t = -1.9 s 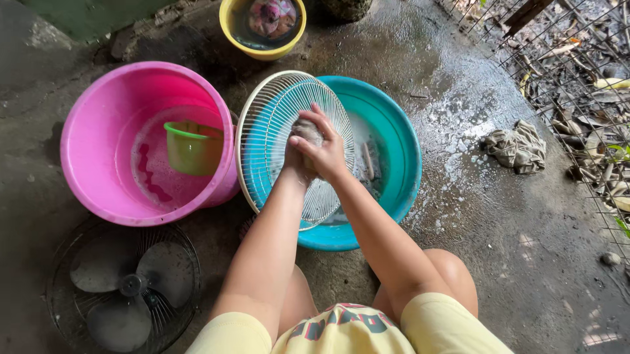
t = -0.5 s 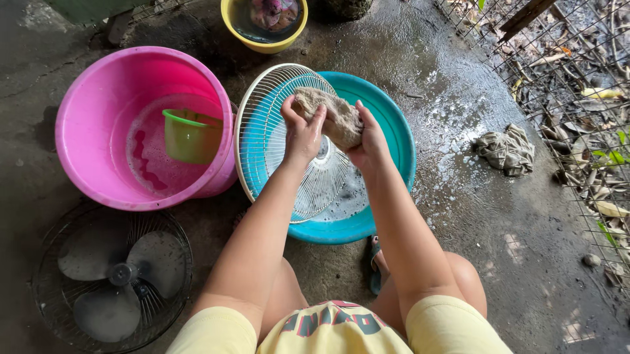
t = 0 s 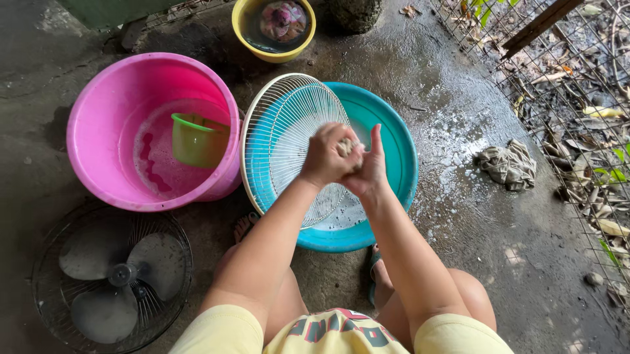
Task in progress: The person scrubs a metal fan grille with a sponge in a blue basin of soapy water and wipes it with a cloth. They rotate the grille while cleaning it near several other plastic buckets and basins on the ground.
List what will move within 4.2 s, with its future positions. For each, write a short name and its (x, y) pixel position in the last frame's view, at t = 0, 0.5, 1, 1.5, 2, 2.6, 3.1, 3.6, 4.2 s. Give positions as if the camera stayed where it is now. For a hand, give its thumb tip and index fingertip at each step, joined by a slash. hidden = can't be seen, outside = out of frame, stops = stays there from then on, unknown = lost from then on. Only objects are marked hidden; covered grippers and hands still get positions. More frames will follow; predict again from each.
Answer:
white wire fan grille: (297, 150) (297, 150) (297, 150) (297, 150) (304, 156) (300, 163) (290, 142) stops
yellowish beige cloth: (345, 148) (331, 147) (312, 144) (302, 121) (282, 144) (325, 165) (296, 139) (302, 128) (309, 94)
left hand: (362, 144)/(350, 138) (322, 125)/(324, 135) (303, 124)/(313, 131) (266, 133)/(255, 115) (262, 170)/(264, 180) (259, 149)/(262, 156) (265, 135)/(268, 143) (278, 144)/(275, 150) (273, 137)/(269, 151)
right hand: (380, 131)/(338, 135) (337, 132)/(338, 140) (307, 141)/(316, 143) (371, 86)/(365, 90) (310, 92)/(303, 93) (309, 165)/(315, 149) (285, 147)/(286, 141) (292, 158)/(293, 145) (314, 67)/(310, 66)

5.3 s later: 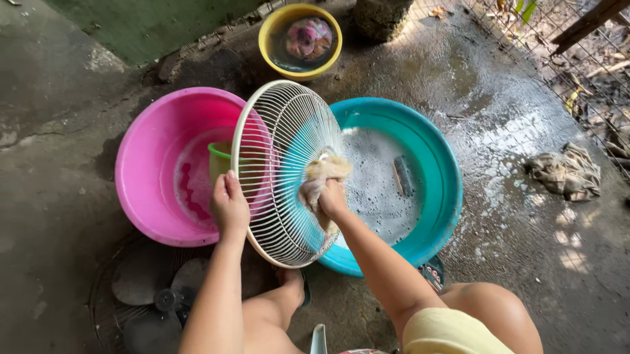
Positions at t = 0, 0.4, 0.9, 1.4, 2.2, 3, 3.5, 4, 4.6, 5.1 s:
white wire fan grille: (290, 174) (301, 173) (309, 175) (326, 175) (340, 171) (341, 173) (336, 187) (336, 183) stops
yellowish beige cloth: (323, 184) (327, 181) (387, 237) (421, 207) stops
small scrub brush: (404, 176) (404, 176) (404, 176) (404, 176) (396, 185) (381, 168) (364, 185) (362, 192) (361, 202) (373, 209)
left hand: (231, 172)/(237, 185) (241, 179)/(246, 186) (248, 174)/(252, 183) (261, 170)/(257, 177) (299, 175)/(299, 150) (316, 173)/(288, 140) (315, 146)/(288, 121) stops
right hand: (316, 177)/(318, 174) (332, 163)/(326, 163) (375, 221)/(382, 219) (395, 201)/(418, 189) (384, 194)/(397, 196) (356, 175)/(366, 185) (339, 201)/(348, 204) (348, 189)/(354, 195) (352, 208)/(360, 213) (356, 209)/(363, 212)

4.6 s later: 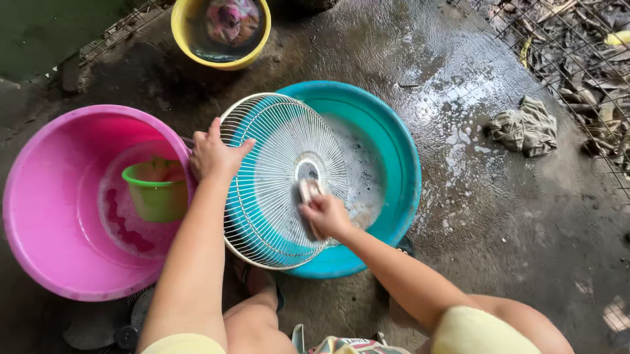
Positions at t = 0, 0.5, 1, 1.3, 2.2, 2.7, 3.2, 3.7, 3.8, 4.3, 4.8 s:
white wire fan grille: (282, 181) (282, 183) (286, 186) (286, 182) (279, 198) (298, 181) (290, 170) (303, 161) (300, 158) (296, 152) (295, 155)
small scrub brush: (312, 205) (326, 208) (323, 183) (322, 194) (338, 215) (371, 165) (277, 187) (303, 146) (298, 147) (284, 178) (298, 174)
left hand: (252, 144)/(214, 119) (252, 146)/(214, 122) (255, 151)/(216, 128) (268, 144)/(223, 115) (227, 240)/(229, 231) (247, 193)/(226, 169) (244, 181)/(228, 149) (261, 183)/(248, 148) (263, 182)/(249, 146) (249, 173)/(238, 135) (248, 179)/(240, 140)
right hand: (309, 204)/(319, 206) (313, 204)/(322, 203) (311, 186)/(324, 193) (320, 189)/(330, 194) (327, 209)/(348, 187) (365, 160)/(374, 153) (273, 176)/(288, 165) (299, 139)/(306, 140) (295, 147)/(305, 145) (292, 162)/(298, 163) (297, 163)/(304, 161)

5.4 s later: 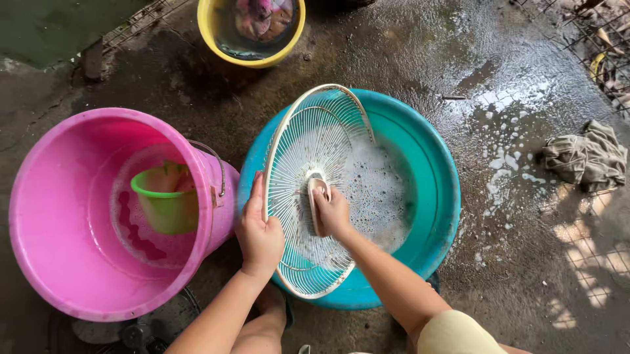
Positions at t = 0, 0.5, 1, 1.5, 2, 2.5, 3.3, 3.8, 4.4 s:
white wire fan grille: (318, 191) (298, 188) (281, 176) (295, 203) (312, 219) stops
yellowish beige cloth: hidden hidden (353, 240) (382, 275) (349, 230) (345, 220) (315, 275) (305, 257) (313, 228)
small scrub brush: (318, 205) (336, 188) (398, 168) (398, 168) (398, 168) (398, 168) (398, 168) (398, 168) hidden
left hand: (266, 212)/(259, 169) (243, 212)/(234, 168) (220, 218)/(211, 179) (268, 198)/(231, 169) (330, 216)/(323, 206) (349, 231)/(331, 206) (331, 222)/(340, 224) (297, 221)/(307, 225) (290, 256)/(286, 225)
right hand: (323, 186)/(327, 185) (340, 172)/(347, 171) (350, 251)/(358, 232) (352, 269)/(374, 257) (379, 213)/(367, 201) (361, 189)/(342, 182) (301, 324)/(310, 322) (303, 312)/(309, 292) (349, 215)/(359, 207)

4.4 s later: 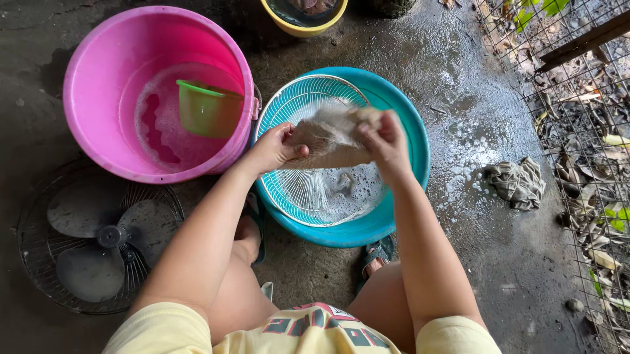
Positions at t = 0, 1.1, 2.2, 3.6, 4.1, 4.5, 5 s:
white wire fan grille: (319, 151) (301, 170) (356, 153) (400, 242) (439, 210) (403, 180) (406, 148)
yellowish beige cloth: (330, 138) (347, 197) (368, 171) (519, 275) (470, 212) (511, 144) (413, 211)
left hand: (307, 150)/(304, 137) (347, 155)/(350, 123) (346, 173)/(346, 166) (341, 194)/(335, 171) (429, 157)/(415, 161) (418, 165)/(385, 182) (333, 121)/(340, 150)
right hand: (363, 129)/(371, 127) (342, 172)/(337, 160) (334, 169)/(340, 163) (503, 249)/(503, 255) (439, 219)/(514, 206) (519, 120)/(533, 106) (373, 213)/(396, 205)

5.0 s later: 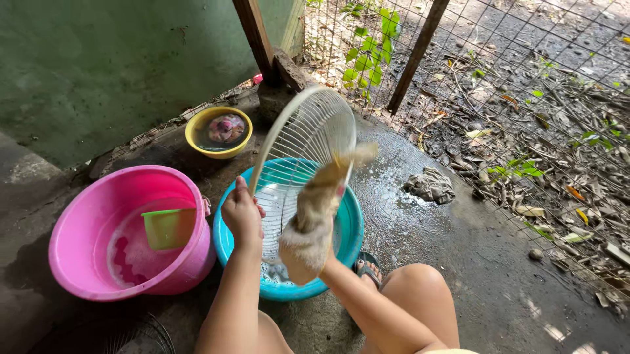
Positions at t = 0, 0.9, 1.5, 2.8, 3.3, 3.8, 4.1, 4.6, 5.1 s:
white wire fan grille: (300, 182) (313, 188) (308, 212) (323, 209) (328, 223) (315, 240) (319, 229) (307, 220) (313, 218)
yellowish beige cloth: (317, 211) (357, 185) (319, 184) (330, 204) (355, 203) (333, 211) (360, 234) (307, 198) (308, 180)
left hand: (239, 179)/(254, 196) (278, 170)/(277, 188) (285, 188)/(286, 188) (291, 193)/(288, 197) (292, 195)/(293, 210) (269, 207)/(269, 224) (269, 204)/(270, 219) (256, 196)/(260, 210) (264, 201)/(264, 208)
right hand: (294, 226)/(304, 213) (344, 168)/(347, 164) (317, 183)/(314, 142) (341, 144)/(345, 146) (357, 170)/(372, 160) (307, 235)/(315, 209) (351, 214)/(360, 214) (283, 224)/(288, 201) (286, 192)/(289, 185)

